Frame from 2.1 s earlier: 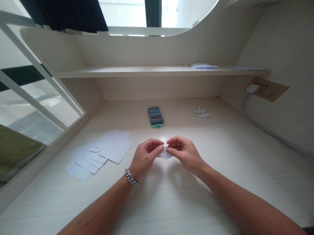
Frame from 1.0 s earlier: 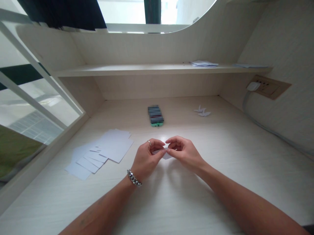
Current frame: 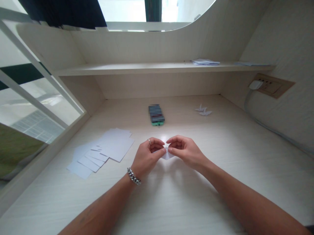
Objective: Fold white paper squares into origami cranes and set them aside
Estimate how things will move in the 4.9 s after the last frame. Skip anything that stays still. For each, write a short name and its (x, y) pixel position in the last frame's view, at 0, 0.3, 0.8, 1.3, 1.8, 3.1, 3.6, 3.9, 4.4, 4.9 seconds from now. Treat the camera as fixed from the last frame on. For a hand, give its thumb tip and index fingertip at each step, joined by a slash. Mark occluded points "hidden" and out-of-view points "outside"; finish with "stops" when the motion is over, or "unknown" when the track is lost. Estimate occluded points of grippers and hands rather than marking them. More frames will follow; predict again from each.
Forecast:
right hand: (168, 150)/(166, 144) (169, 150)/(169, 144) (170, 151)/(168, 144) (171, 148)/(169, 141) (172, 146)/(170, 139) (166, 149)/(164, 151) (167, 150)/(166, 149) (168, 151)/(166, 149) (166, 149)/(165, 149) (169, 148)/(166, 146)

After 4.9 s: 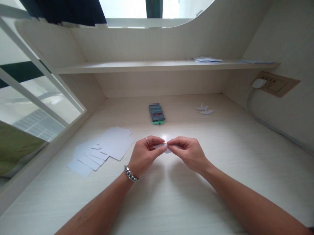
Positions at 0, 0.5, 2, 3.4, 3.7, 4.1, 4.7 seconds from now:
partly folded white paper: (167, 150) (166, 150) (165, 148) (166, 152) (165, 149) (167, 157) (168, 151)
left hand: (167, 148)/(164, 143) (166, 147)/(163, 145) (164, 146)/(160, 144) (164, 148)/(161, 146) (163, 146)/(160, 143) (166, 153)/(168, 156) (165, 148)/(165, 150)
right hand: (169, 147)/(166, 145) (166, 148)/(164, 148) (168, 146)/(166, 147) (171, 149)/(169, 152) (170, 146)/(168, 147) (170, 151)/(169, 155) (172, 147)/(171, 150)

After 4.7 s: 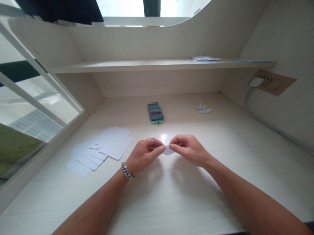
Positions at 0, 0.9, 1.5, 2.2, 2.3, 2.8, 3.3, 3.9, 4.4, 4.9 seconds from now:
partly folded white paper: (167, 150) (165, 143) (165, 146) (165, 144) (164, 144) (166, 150) (167, 151) (167, 150) (166, 151) (164, 150)
left hand: (164, 147)/(164, 149) (164, 143)/(162, 143) (166, 146)/(167, 144) (165, 144)/(162, 140) (165, 144)/(163, 142) (168, 148)/(165, 146) (168, 149)/(165, 147) (167, 147)/(166, 147) (166, 147)/(165, 144) (165, 146)/(164, 143)
right hand: (171, 146)/(171, 149) (166, 148)/(165, 150) (168, 144)/(167, 140) (168, 144)/(165, 140) (167, 145)/(165, 142) (166, 147)/(164, 146) stops

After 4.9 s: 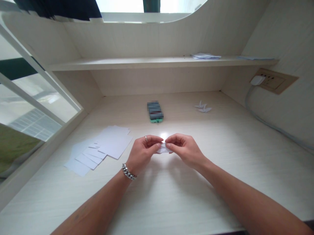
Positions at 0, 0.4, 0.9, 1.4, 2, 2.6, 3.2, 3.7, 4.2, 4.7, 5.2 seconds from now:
right hand: (166, 145)/(165, 144) (166, 145)/(165, 145) (167, 143)/(166, 142) (167, 143)/(165, 139) (167, 143)/(167, 140) (166, 147)/(167, 141) (166, 148)/(166, 142) (167, 149)/(166, 144) (167, 150)/(168, 145) (168, 149)/(168, 143) (171, 150)/(168, 144)

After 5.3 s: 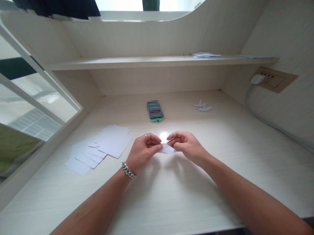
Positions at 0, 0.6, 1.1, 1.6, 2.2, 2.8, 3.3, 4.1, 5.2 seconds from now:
partly folded white paper: (167, 149) (164, 150) (165, 149) (165, 148) (164, 139) (168, 152) (166, 147) stops
left hand: (165, 147)/(160, 143) (162, 149)/(163, 143) (162, 148)/(163, 144) (163, 148)/(162, 143) (162, 140)/(159, 137) (164, 147)/(168, 144) (163, 148)/(165, 150) (167, 147)/(164, 144) (165, 147)/(165, 147)
right hand: (173, 147)/(168, 140) (168, 147)/(168, 141) (169, 147)/(168, 141) (170, 147)/(168, 140) (165, 142)/(167, 132) (169, 150)/(162, 138) (168, 140)/(166, 143) (165, 145)/(164, 146) (165, 144)/(163, 146)

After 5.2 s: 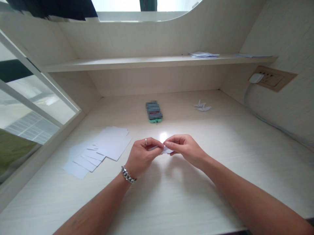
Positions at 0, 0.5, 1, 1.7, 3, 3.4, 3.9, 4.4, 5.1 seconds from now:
left hand: (164, 148)/(164, 149) (166, 148)/(163, 143) (165, 146)/(162, 143) (164, 145)/(161, 141) (166, 147)/(161, 141) (164, 144)/(161, 139) (163, 143)/(158, 140) (162, 143)/(158, 140) (167, 147)/(161, 139)

